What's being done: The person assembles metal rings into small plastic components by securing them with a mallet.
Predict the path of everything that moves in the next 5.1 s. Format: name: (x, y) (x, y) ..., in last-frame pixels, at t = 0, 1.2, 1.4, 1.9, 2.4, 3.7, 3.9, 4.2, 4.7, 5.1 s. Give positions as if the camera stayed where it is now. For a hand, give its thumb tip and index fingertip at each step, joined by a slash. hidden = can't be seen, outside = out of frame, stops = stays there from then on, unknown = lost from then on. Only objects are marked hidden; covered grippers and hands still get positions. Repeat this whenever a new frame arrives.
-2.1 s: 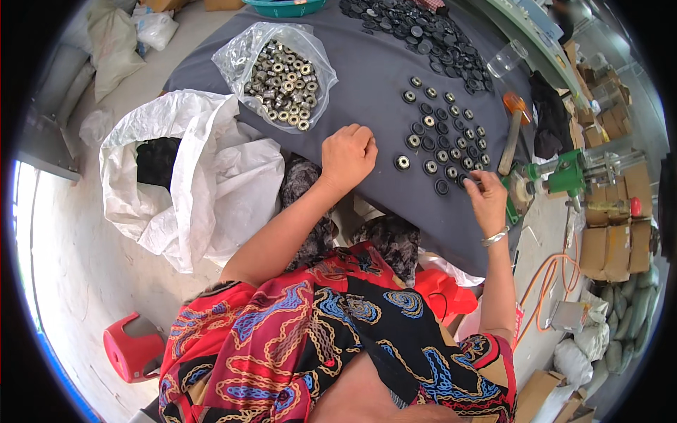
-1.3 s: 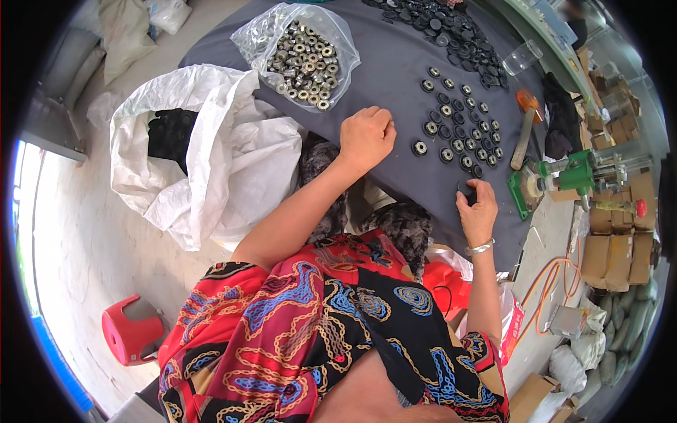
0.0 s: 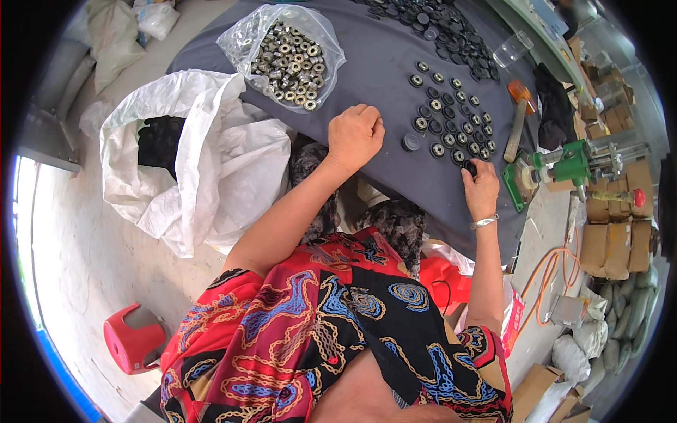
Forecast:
black plastic cap: (470, 167) (438, 146) (435, 158) stops
black plastic wheel with metal ring: (420, 124) (420, 124) (420, 124) (420, 124) (402, 116) (394, 109) stops
black plastic cap: (435, 127) (435, 127) (435, 127) hidden hidden (418, 111) (418, 113) (421, 114) stops
right hand: (465, 170)/(474, 160) (437, 154)/(441, 139) (435, 163)/(442, 148) (432, 126)/(435, 114) (404, 122)/(403, 113) (420, 121)/(419, 109) (421, 122)/(417, 111) (422, 122)/(421, 109) stops

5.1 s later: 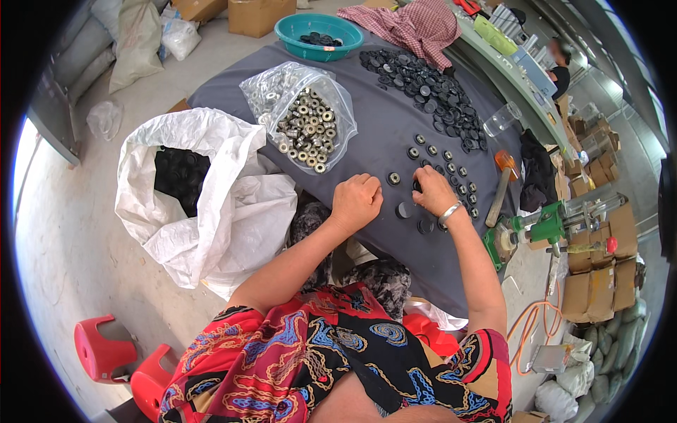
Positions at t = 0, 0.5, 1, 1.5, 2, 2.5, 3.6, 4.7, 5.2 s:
black plastic cap: (418, 185) (418, 188) (401, 178) (394, 177) stops
black plastic cap: hidden hidden hidden hidden (440, 193) (432, 185) (425, 177) stops
black plastic cap: hidden hidden hidden hidden hidden hidden hidden (441, 123) (418, 143)
right hand: (417, 192)/(417, 178) (419, 194)/(416, 182) (401, 186)/(400, 172) (393, 184)/(393, 173) (443, 193)/(443, 181) (422, 193)/(424, 180) (423, 186)/(427, 171) (439, 129)/(441, 123) (423, 151)/(419, 138)

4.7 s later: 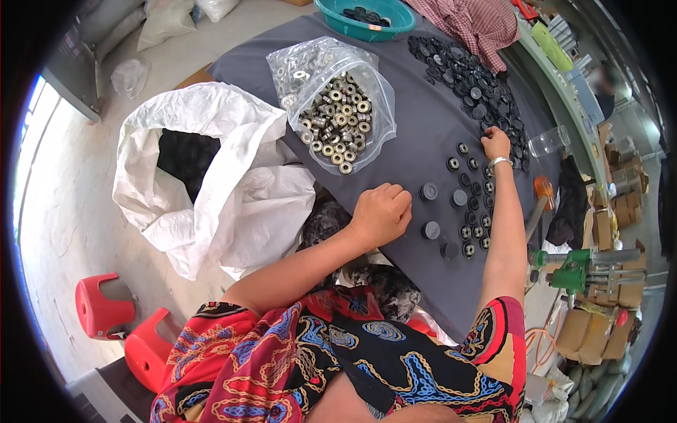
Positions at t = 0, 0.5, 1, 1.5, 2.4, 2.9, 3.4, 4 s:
black plastic cap: (488, 134) (462, 156) (456, 160) (472, 156) (451, 158) stops
right hand: (483, 138)/(485, 132) (462, 162)/(461, 147) (454, 167)/(455, 153) (479, 153)/(470, 147) (447, 163)/(451, 152) (493, 144)/(500, 145) (510, 141)/(506, 142) (494, 144)/(503, 147)

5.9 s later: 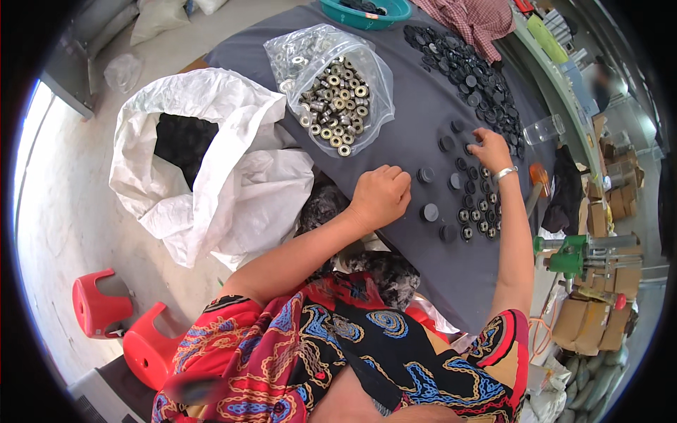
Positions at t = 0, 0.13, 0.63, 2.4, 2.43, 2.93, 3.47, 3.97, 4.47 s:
black plastic cap: (472, 142) (472, 148) (468, 155) (472, 144) stops
black plastic cap: hidden hidden hidden (478, 167) (478, 167) (474, 169) (492, 158) (486, 153) (486, 153)
right hand: (470, 145)/(474, 132) (471, 155)/(473, 141) (458, 164)/(466, 154) (474, 173)/(480, 164) (470, 175)/(477, 165) (470, 173)/(475, 162) (489, 163)/(492, 152) (493, 153)/(500, 145) (504, 149)/(508, 142)

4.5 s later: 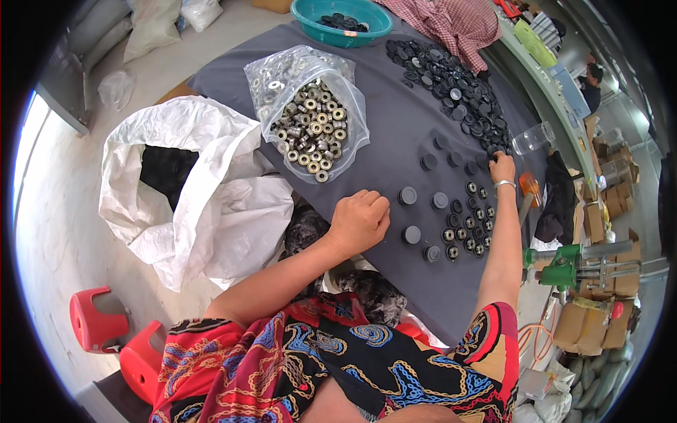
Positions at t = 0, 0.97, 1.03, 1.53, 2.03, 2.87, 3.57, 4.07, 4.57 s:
black plastic cap: (493, 157) (499, 193) (500, 195) (488, 190) (477, 197) (475, 204) (476, 182) (467, 186) (467, 186)
right hand: (492, 161)/(496, 153) (494, 197)/(500, 190) (495, 198)/(501, 190) (483, 195)/(490, 184) (471, 202)/(480, 195) (472, 211)/(476, 198) (472, 187)/(479, 177) (457, 206)/(461, 195) (460, 203)/(466, 193)

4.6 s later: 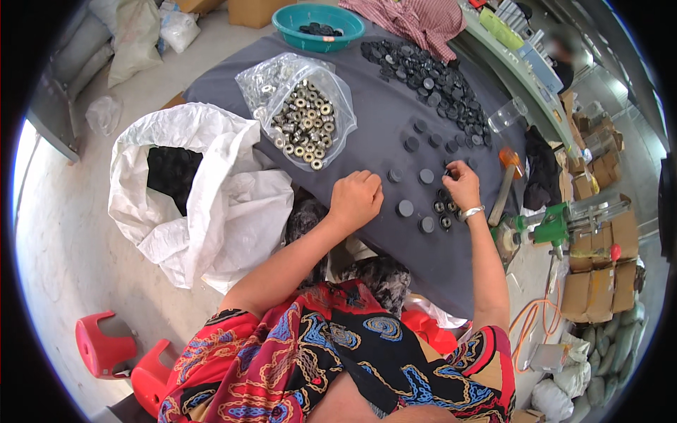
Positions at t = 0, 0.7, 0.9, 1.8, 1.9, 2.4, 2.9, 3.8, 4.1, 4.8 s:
black plastic cap: (453, 172) (486, 179) (480, 180) (469, 198) (469, 198) (476, 198) (474, 186) (480, 179) stops
black plastic cap: hidden hidden hidden hidden hidden hidden hidden hidden (482, 130) (491, 144)
right hand: (444, 178)/(449, 169) (482, 181)/(486, 173) (477, 183)/(482, 174) (465, 202)/(471, 195) (465, 203)/(470, 196) (469, 202)/(476, 194) (469, 188)/(474, 178) (487, 149)/(491, 144) (478, 131)/(483, 121) (497, 143)/(490, 135)

